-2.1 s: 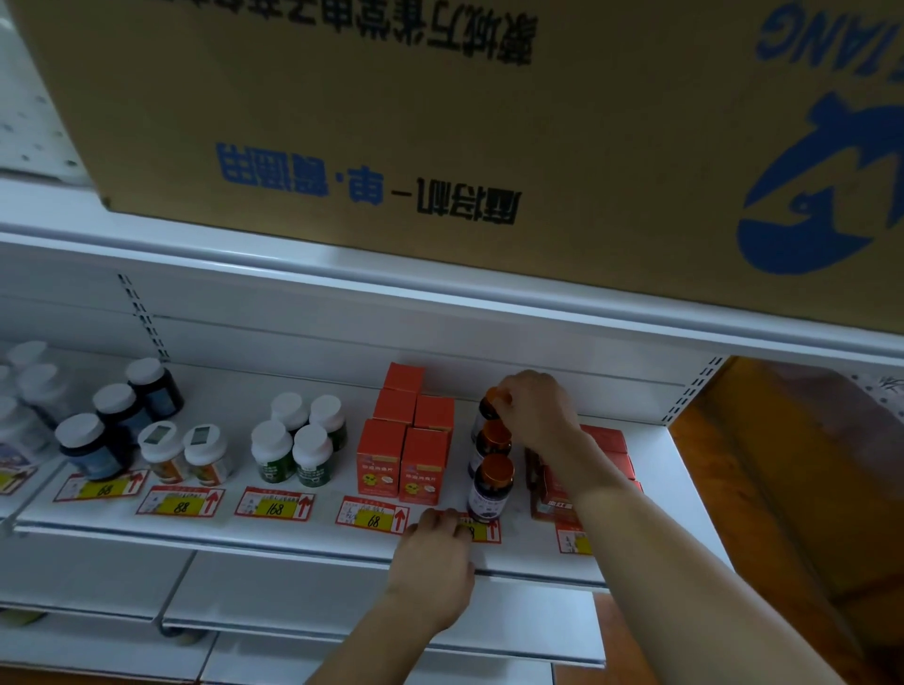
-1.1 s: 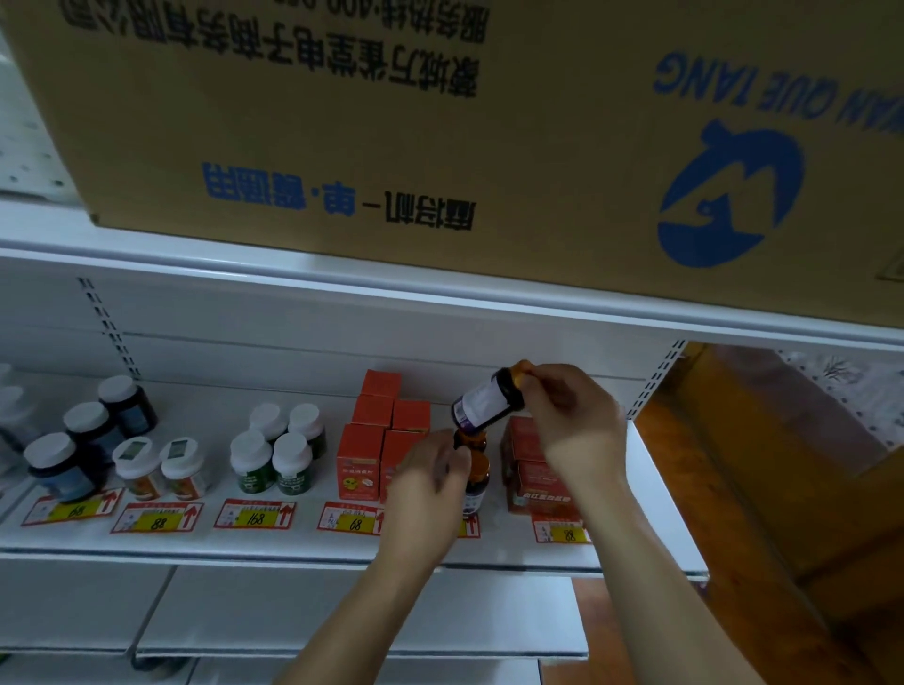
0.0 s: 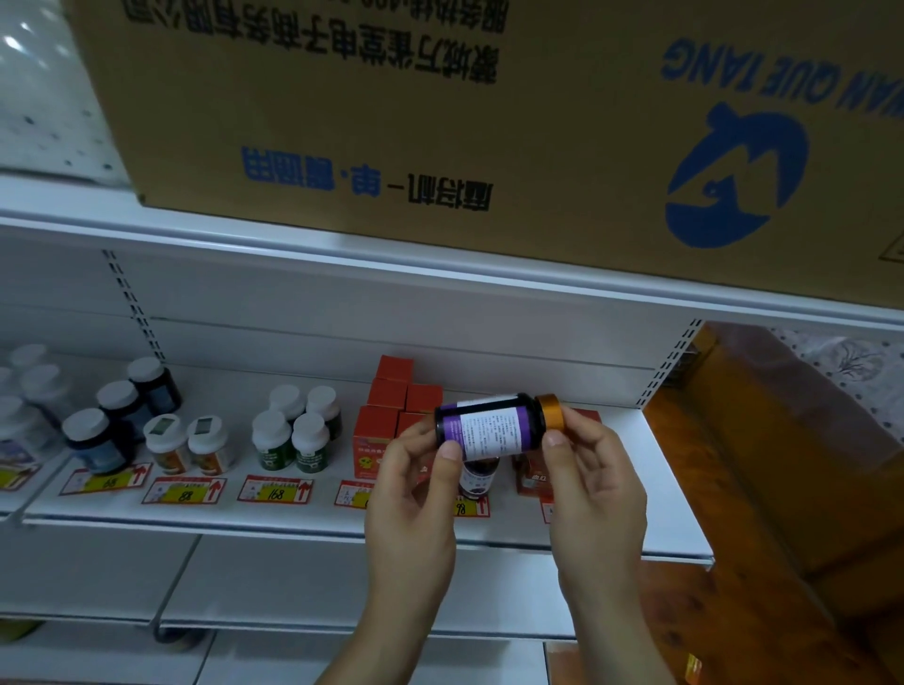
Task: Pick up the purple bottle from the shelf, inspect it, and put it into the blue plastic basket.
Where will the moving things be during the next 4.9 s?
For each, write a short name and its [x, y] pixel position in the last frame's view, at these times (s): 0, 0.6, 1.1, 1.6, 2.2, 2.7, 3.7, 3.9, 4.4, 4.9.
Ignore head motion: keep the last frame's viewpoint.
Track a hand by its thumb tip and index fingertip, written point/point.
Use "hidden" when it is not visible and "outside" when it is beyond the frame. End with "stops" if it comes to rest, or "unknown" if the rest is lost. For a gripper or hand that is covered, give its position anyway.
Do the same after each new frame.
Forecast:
purple-labelled bottle with orange cap: [496, 425] [484, 420] [482, 414] [478, 415] [488, 417] [481, 422] [514, 423] [533, 423] [566, 439] outside
left hand: [449, 442]/[450, 432] [432, 427]/[436, 423] [432, 433]/[441, 421] [428, 428]/[440, 414] [447, 434]/[452, 419] [436, 430]/[462, 435] [499, 433]/[464, 378] [500, 456]/[488, 406] [542, 480]/[532, 440] outside
right hand: [549, 434]/[555, 407] [544, 426]/[549, 409] [537, 419]/[547, 392] [530, 416]/[539, 400] [485, 424]/[529, 405] [498, 431]/[546, 393] [568, 426]/[556, 415] [564, 420]/[584, 401] [577, 438]/[618, 403] outside

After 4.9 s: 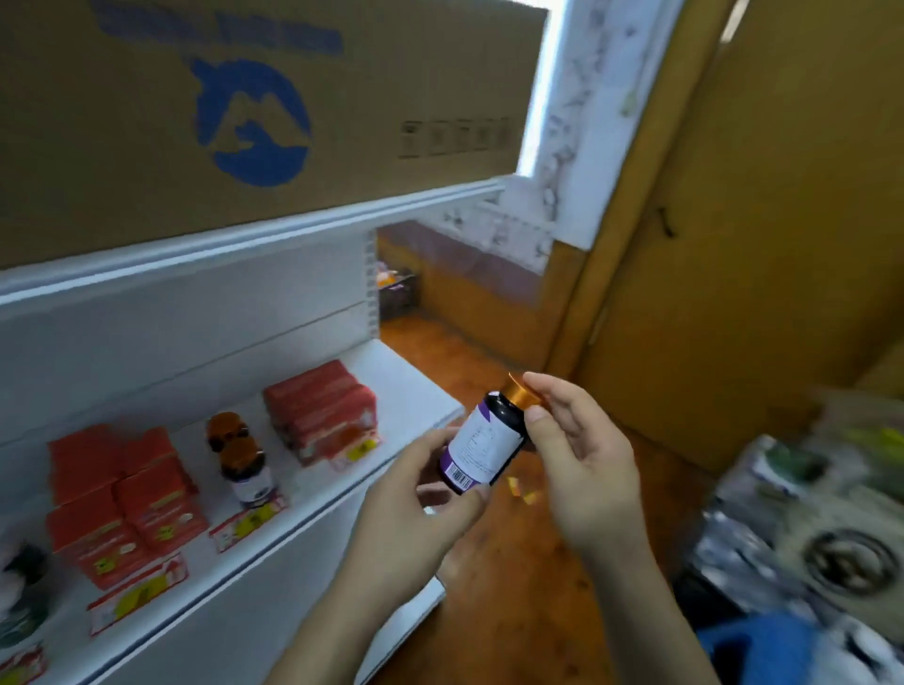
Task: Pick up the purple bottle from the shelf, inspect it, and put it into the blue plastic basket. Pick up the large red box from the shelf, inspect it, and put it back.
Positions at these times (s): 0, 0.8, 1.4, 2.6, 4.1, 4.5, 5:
purple-labelled bottle with orange cap: [489, 436] outside outside outside hidden hidden hidden
left hand: [490, 492]/[484, 440] outside outside outside/[846, 675] [469, 499]/[417, 467] [391, 496]/[345, 462] [358, 487]/[335, 484]
right hand: [530, 409]/[522, 382] outside outside outside [496, 472]/[482, 415] [391, 426]/[378, 386] [374, 432]/[360, 411]

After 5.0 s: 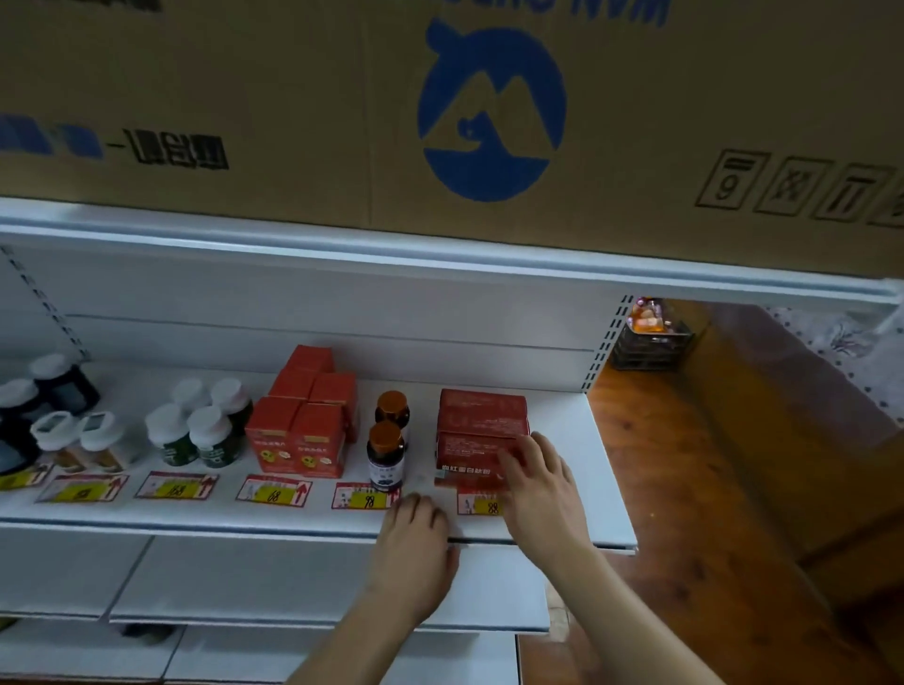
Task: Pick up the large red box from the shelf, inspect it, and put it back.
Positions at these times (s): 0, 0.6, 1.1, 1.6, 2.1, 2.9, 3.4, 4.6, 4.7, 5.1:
large flat red box: [476, 462] [489, 448] [513, 459] [508, 443] [513, 433] [503, 419] [505, 420] [500, 434] [498, 434] [509, 422]
left hand: [455, 541]/[441, 517] [447, 521]/[443, 517] [455, 449]/[451, 417] [439, 453]/[439, 423] [455, 452]/[445, 410] [441, 414]/[445, 398] [438, 412]/[445, 397] [445, 442]/[435, 404] [441, 443]/[434, 404] [436, 422]/[437, 403]
right hand: [505, 497]/[505, 464] [521, 468]/[524, 444] [562, 449]/[557, 425] [573, 474]/[580, 446] [572, 472]/[589, 429] [571, 439]/[572, 419] [569, 439]/[579, 420] [553, 455]/[571, 426] [551, 457]/[571, 428] [565, 452]/[587, 410]

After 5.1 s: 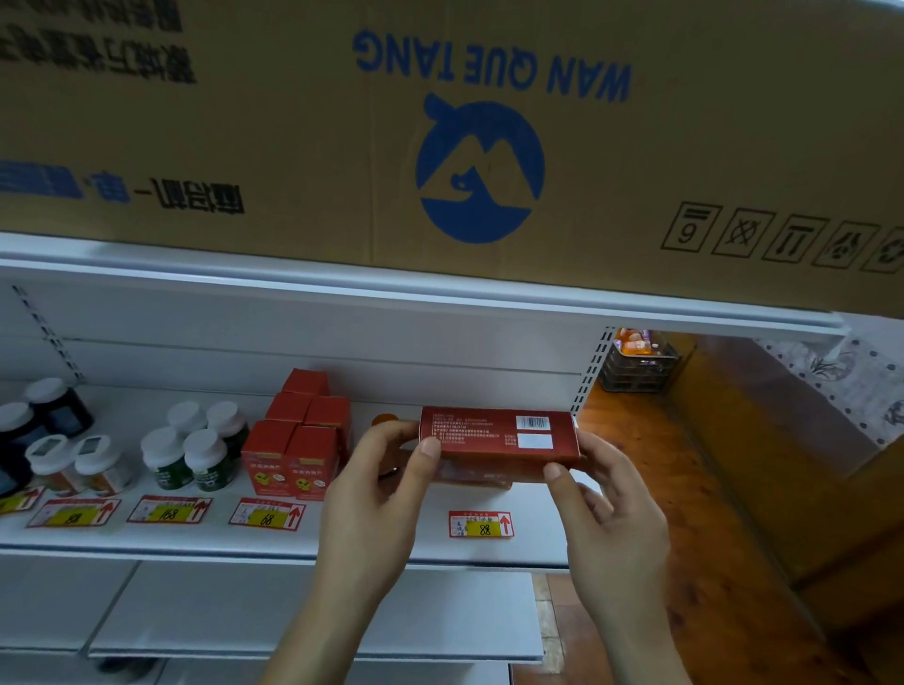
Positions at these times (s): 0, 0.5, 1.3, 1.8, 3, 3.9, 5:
large flat red box: [499, 443] [499, 443] [484, 444] [493, 452] [497, 436] [475, 471] [480, 488]
large flat red box: [473, 482] [473, 482] [473, 482] [473, 482] [473, 482] [473, 482] [470, 433]
left hand: [430, 444]/[431, 426] [437, 443]/[437, 422] [427, 461]/[429, 419] [450, 455]/[449, 425] [489, 473]/[459, 402] [452, 489]/[440, 453] [449, 524]/[427, 479]
right hand: [552, 472]/[572, 432] [557, 471]/[568, 426] [534, 470]/[548, 447] [504, 502]/[566, 432] [520, 479]/[554, 443] [514, 491]/[514, 452] [503, 459]/[502, 450]

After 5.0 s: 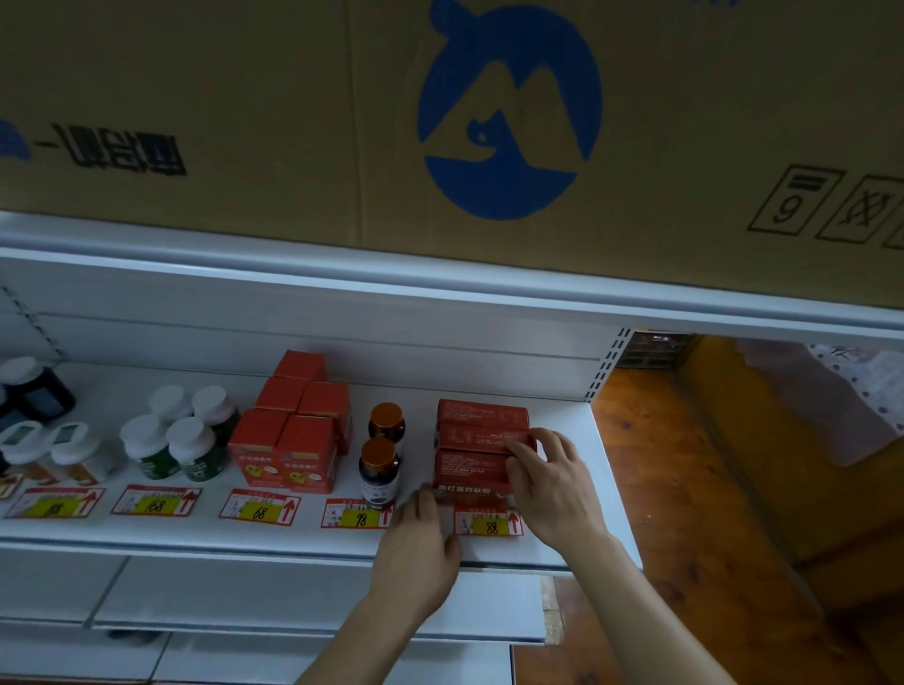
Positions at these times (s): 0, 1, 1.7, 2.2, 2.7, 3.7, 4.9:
large flat red box: [480, 439] [522, 414] [524, 438] [523, 449] [500, 452] [501, 430] [511, 443]
left hand: [453, 522]/[431, 473] [473, 426]/[466, 383] [465, 445]/[467, 399] [456, 461]/[448, 419] [428, 459]/[428, 430] [433, 443]/[426, 419] [437, 437]/[437, 431]
right hand: [513, 455]/[512, 443] [552, 432]/[576, 398] [578, 447]/[592, 417] [575, 464]/[590, 428] [555, 474]/[581, 443] [571, 460]/[578, 439] [576, 466]/[591, 430]

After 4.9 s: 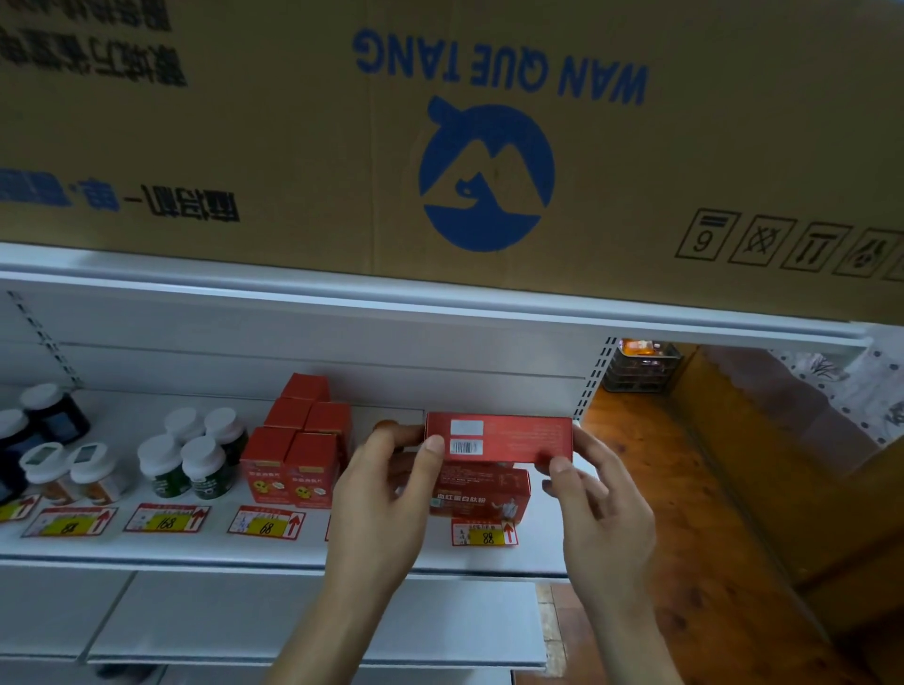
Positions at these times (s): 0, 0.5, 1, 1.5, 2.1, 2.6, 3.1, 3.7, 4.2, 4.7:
large flat red box: [499, 438] [503, 444] [499, 448] [484, 450] [489, 444] [494, 443] [507, 452] [478, 435] [469, 451] [469, 450]
left hand: [436, 438]/[435, 434] [437, 428]/[434, 451] [440, 462]/[442, 420] [429, 447]/[431, 417] [431, 446]/[429, 416] [491, 463]/[451, 398] [455, 472]/[450, 408] [473, 516]/[461, 457] [467, 516]/[460, 479] [476, 498]/[467, 454]
right hand: [558, 462]/[570, 431] [563, 464]/[571, 453] [546, 472]/[562, 443] [526, 479]/[564, 435] [552, 466]/[566, 436] [540, 471]/[550, 454] [531, 460]/[523, 429] [503, 439]/[497, 419] [492, 461]/[480, 449] [500, 444]/[484, 424]

